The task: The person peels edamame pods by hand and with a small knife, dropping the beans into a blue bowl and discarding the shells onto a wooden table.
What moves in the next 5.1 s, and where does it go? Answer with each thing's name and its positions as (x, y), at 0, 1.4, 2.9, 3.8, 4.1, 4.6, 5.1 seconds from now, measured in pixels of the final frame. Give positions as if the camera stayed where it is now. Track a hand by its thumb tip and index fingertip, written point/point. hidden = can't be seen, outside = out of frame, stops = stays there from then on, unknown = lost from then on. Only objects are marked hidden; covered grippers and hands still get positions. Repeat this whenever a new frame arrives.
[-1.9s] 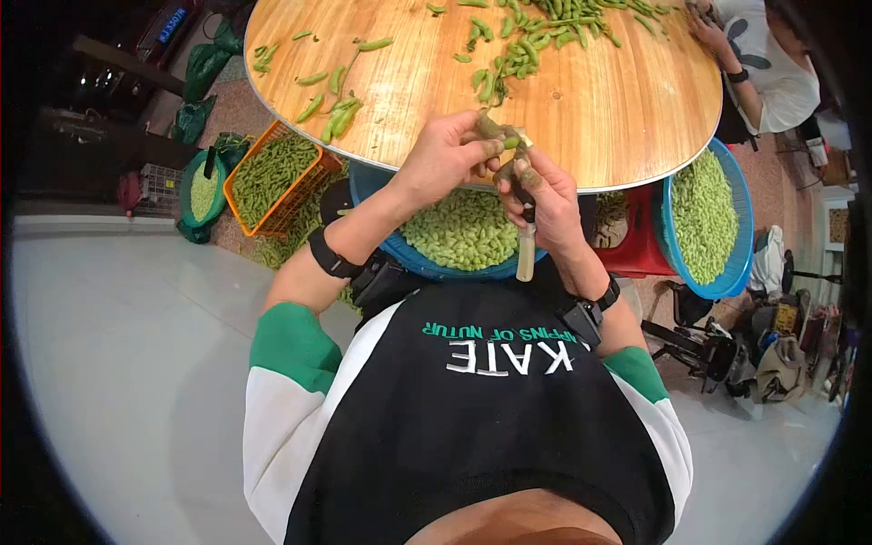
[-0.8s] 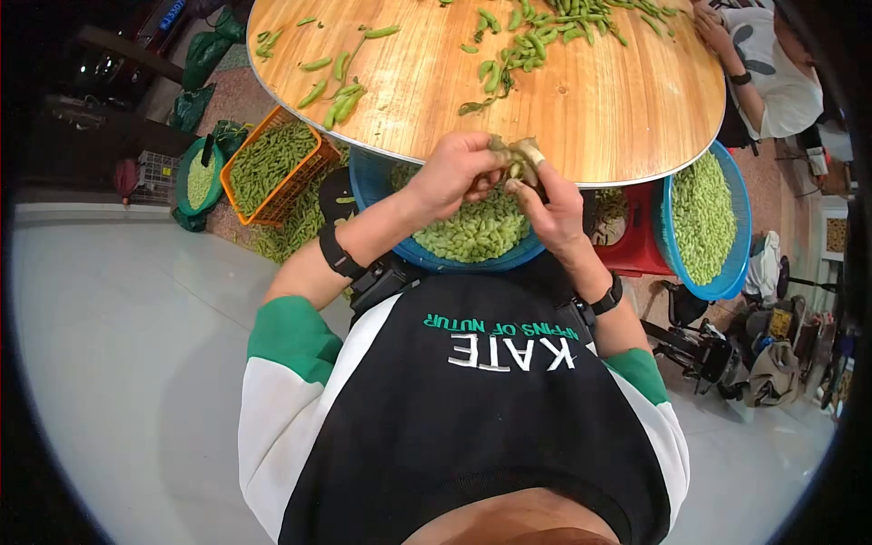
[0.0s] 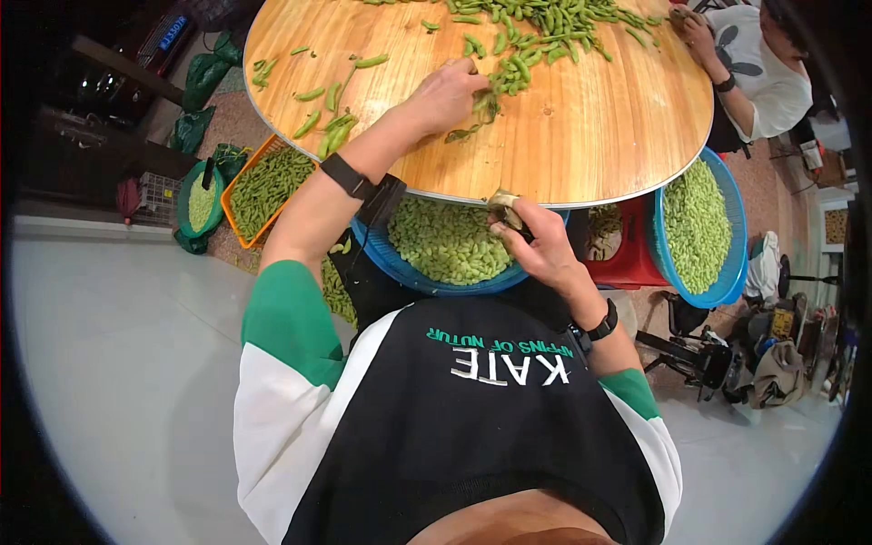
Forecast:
small knife with cream handle: (519, 226) (530, 240) (538, 248) (529, 194) (505, 226) (530, 213) (527, 228)
green edamame pod: hidden (513, 150) (521, 154) (501, 194) (439, 167) (350, 135) (350, 135)
short green edamame pod: hidden (443, 104) (443, 104) (443, 104) (443, 104) (489, 127) (498, 153)
left hand: (468, 91)/(479, 86) (497, 157)/(506, 157) (508, 163)/(507, 160) (476, 207)/(475, 201) (392, 131)/(396, 125) (482, 130)/(483, 129) (496, 158)/(498, 160)
right hand: (497, 232)/(498, 210) (530, 174)/(508, 160) (547, 169)/(526, 160) (513, 193)/(515, 170) (490, 222)/(485, 214) (524, 161)/(507, 142) (519, 169)/(499, 144)

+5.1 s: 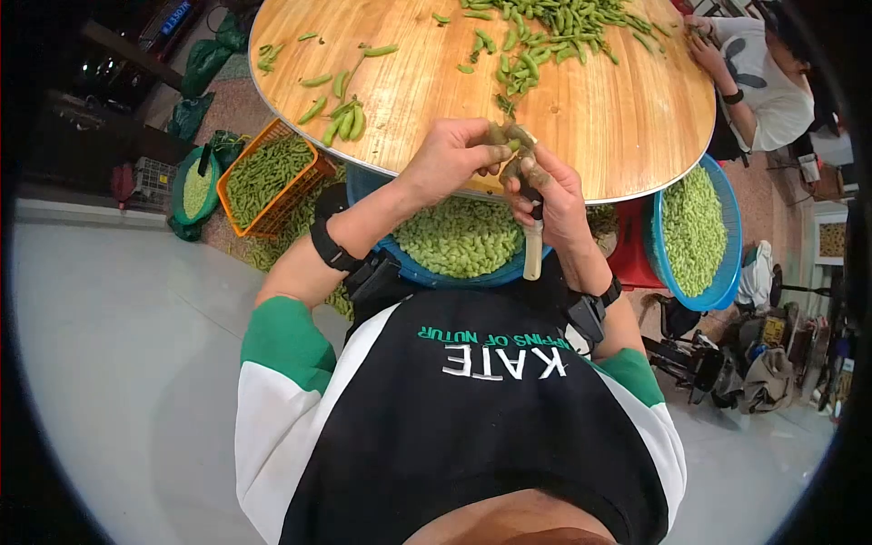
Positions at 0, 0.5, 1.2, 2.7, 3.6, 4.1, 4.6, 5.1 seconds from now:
small knife with cream handle: (534, 222) (541, 227) (520, 222) (535, 230) (535, 232) (534, 204) (546, 215) (564, 227)
short green edamame pod: (511, 146) (516, 161) hidden (373, 115) stops
green edamame pod: hidden hidden hidden (513, 151) (512, 162) (510, 186) hidden hidden
wilted leafy stem: (505, 109) (505, 109) (505, 109) (505, 109) (505, 109) (505, 109) (515, 103) (440, 115)
left hand: (507, 151)/(508, 153) (504, 153)/(515, 150) (421, 109)/(421, 103) (504, 162)/(501, 149) (503, 165)/(510, 159) (493, 178)/(498, 172) (513, 117)/(510, 106) (427, 111)/(433, 103)
right hand: (529, 163)/(509, 138) (529, 175)/(509, 151) (503, 222)/(498, 203) (540, 166)/(519, 150) (531, 175)/(509, 157) (512, 200)/(511, 172) (523, 213)/(521, 201) (555, 186)/(548, 176)

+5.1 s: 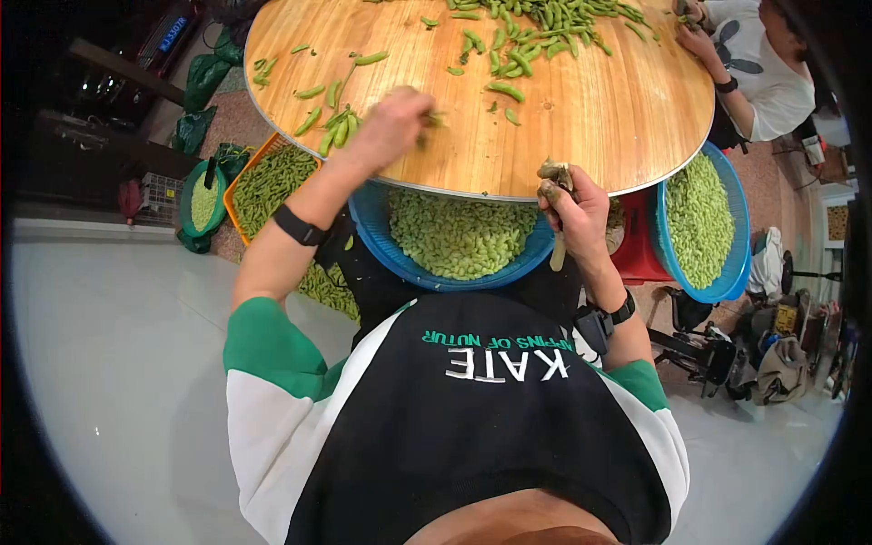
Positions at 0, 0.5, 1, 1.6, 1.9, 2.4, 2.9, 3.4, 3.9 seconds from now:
small knife with cream handle: (560, 225) (552, 225) (539, 228) (536, 234) (534, 237) (539, 239) (537, 219) (538, 203) (526, 221)
wilted leafy stem: (428, 120) (354, 108) stops
green edamame pod: (505, 90) (512, 90) (527, 149) (523, 147) (520, 154) (510, 157) (515, 162) (510, 193) (498, 215)
left hand: (418, 116)/(424, 108) (500, 90)/(504, 83) (509, 146)/(513, 156) (509, 148)/(515, 153) (502, 146)/(516, 150) (500, 166)/(503, 149) (503, 180)/(508, 179) (503, 209)/(493, 211) (483, 227)/(490, 216)
right hand: (548, 184)/(541, 174) (550, 172)/(534, 150) (541, 164)/(520, 138) (544, 171)/(524, 168) (543, 172)/(522, 168) (542, 165)/(529, 171) (518, 179)/(521, 154) (521, 196)/(523, 173) (515, 214)/(517, 204)

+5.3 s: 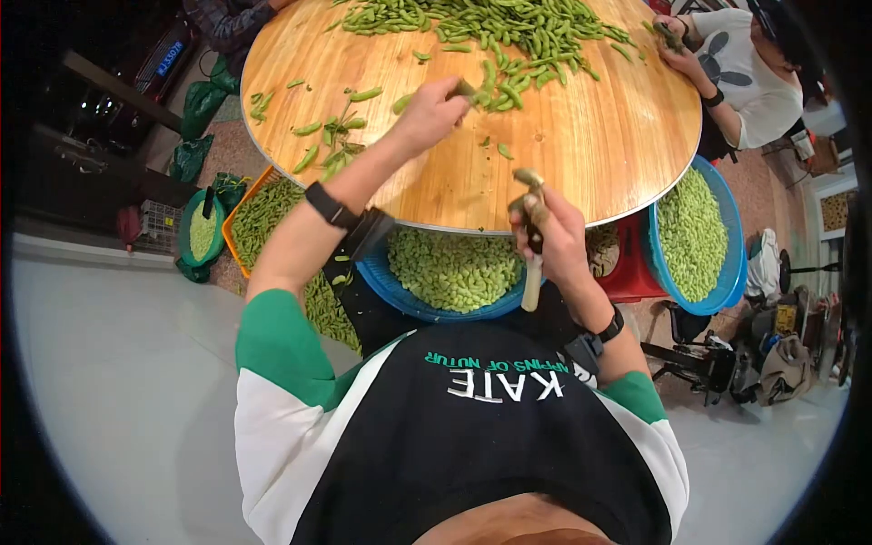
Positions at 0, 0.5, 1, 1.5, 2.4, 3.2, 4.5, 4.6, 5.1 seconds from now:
small knife with cream handle: (535, 252) (526, 253) (530, 246) (531, 243) (535, 261) (539, 246) (544, 266) (533, 280) (551, 254)
green edamame pod: (476, 97) (505, 173) (503, 165) (504, 167) (507, 184) (513, 239) hidden hidden (442, 165)
left hand: (467, 103)/(467, 103) (492, 177)/(500, 174) (489, 165)/(496, 166) (491, 165)/(500, 166) (495, 189)/(498, 175) (509, 245)/(508, 239) (480, 193)/(492, 183) (477, 163)/(490, 156) (432, 134)/(436, 127)
right hand: (531, 202)/(516, 177) (526, 189)/(515, 191) (527, 184)/(507, 160) (531, 179)/(516, 168) (533, 185)/(521, 182) (525, 234)/(531, 208) (526, 267)/(528, 256) (515, 283)/(515, 270) (526, 251)/(530, 236)

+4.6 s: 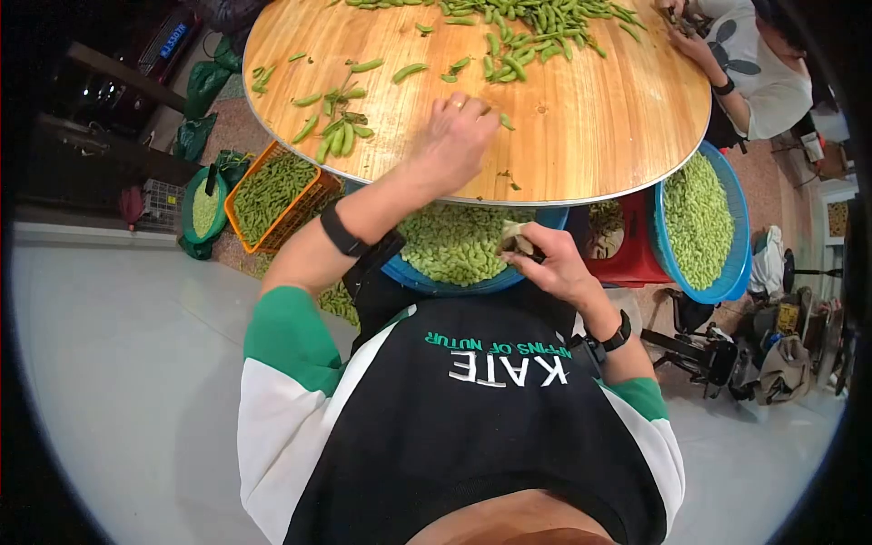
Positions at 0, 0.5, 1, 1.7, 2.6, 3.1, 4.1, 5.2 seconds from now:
small knife with cream handle: (533, 252) (552, 226) (544, 238) (537, 226) (546, 197) (514, 274) (524, 234) (537, 234)
short green edamame pod: (461, 63) (461, 63) (467, 61) (523, 145) (517, 162) (383, 127) stops
left hand: (477, 131)/(490, 124) (433, 103)/(437, 96) (464, 65)/(459, 56) (514, 150)/(516, 149) (512, 161)/(515, 163) (516, 186)/(523, 178) (454, 25)/(455, 20) (501, 161)/(505, 165)
right hand: (514, 255)/(515, 241) (526, 221)/(531, 207) (526, 218)/(510, 201) (535, 168)/(519, 138) (528, 176)/(526, 156) (508, 275)/(481, 251) (513, 242)/(495, 206) (537, 171)/(517, 168)

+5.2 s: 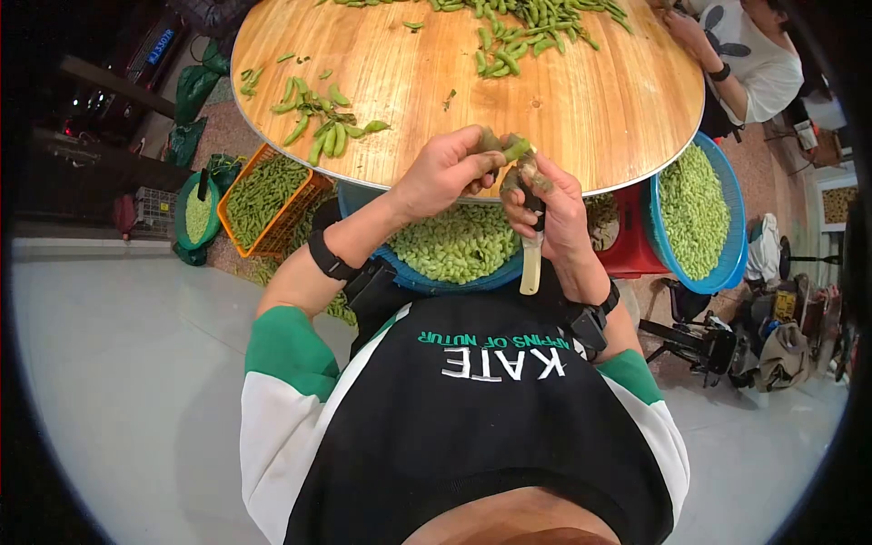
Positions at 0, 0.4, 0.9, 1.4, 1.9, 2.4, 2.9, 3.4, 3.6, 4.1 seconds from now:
small knife with cream handle: (535, 232) (539, 237) (530, 234) (530, 199) (508, 235) (543, 228) (534, 227) (532, 229) (537, 233) (529, 242)
green edamame pod: (515, 150) (518, 155) (515, 148) (506, 180) (458, 168) (413, 159) (373, 153) stops
green edamame pod: hidden hidden hidden hidden hidden (486, 60) (520, 144) (519, 148) (514, 161) (513, 162)
left hand: (497, 158)/(502, 162) (502, 161)/(507, 162) (498, 162)/(502, 160) (491, 194)/(486, 190) (404, 114)/(408, 107) (480, 64)/(468, 59) (507, 152)/(506, 152) (503, 153)/(505, 154) (495, 156)/(509, 154) (490, 175)/(486, 168)
right hand: (534, 167)/(513, 164) (540, 168)/(516, 153) (531, 169)/(511, 145) (515, 184)/(521, 158) (494, 234)/(496, 215) (529, 196)/(516, 171) (534, 165)/(515, 156) (532, 169)/(514, 167) (535, 174)/(518, 172) (529, 178)/(505, 152)

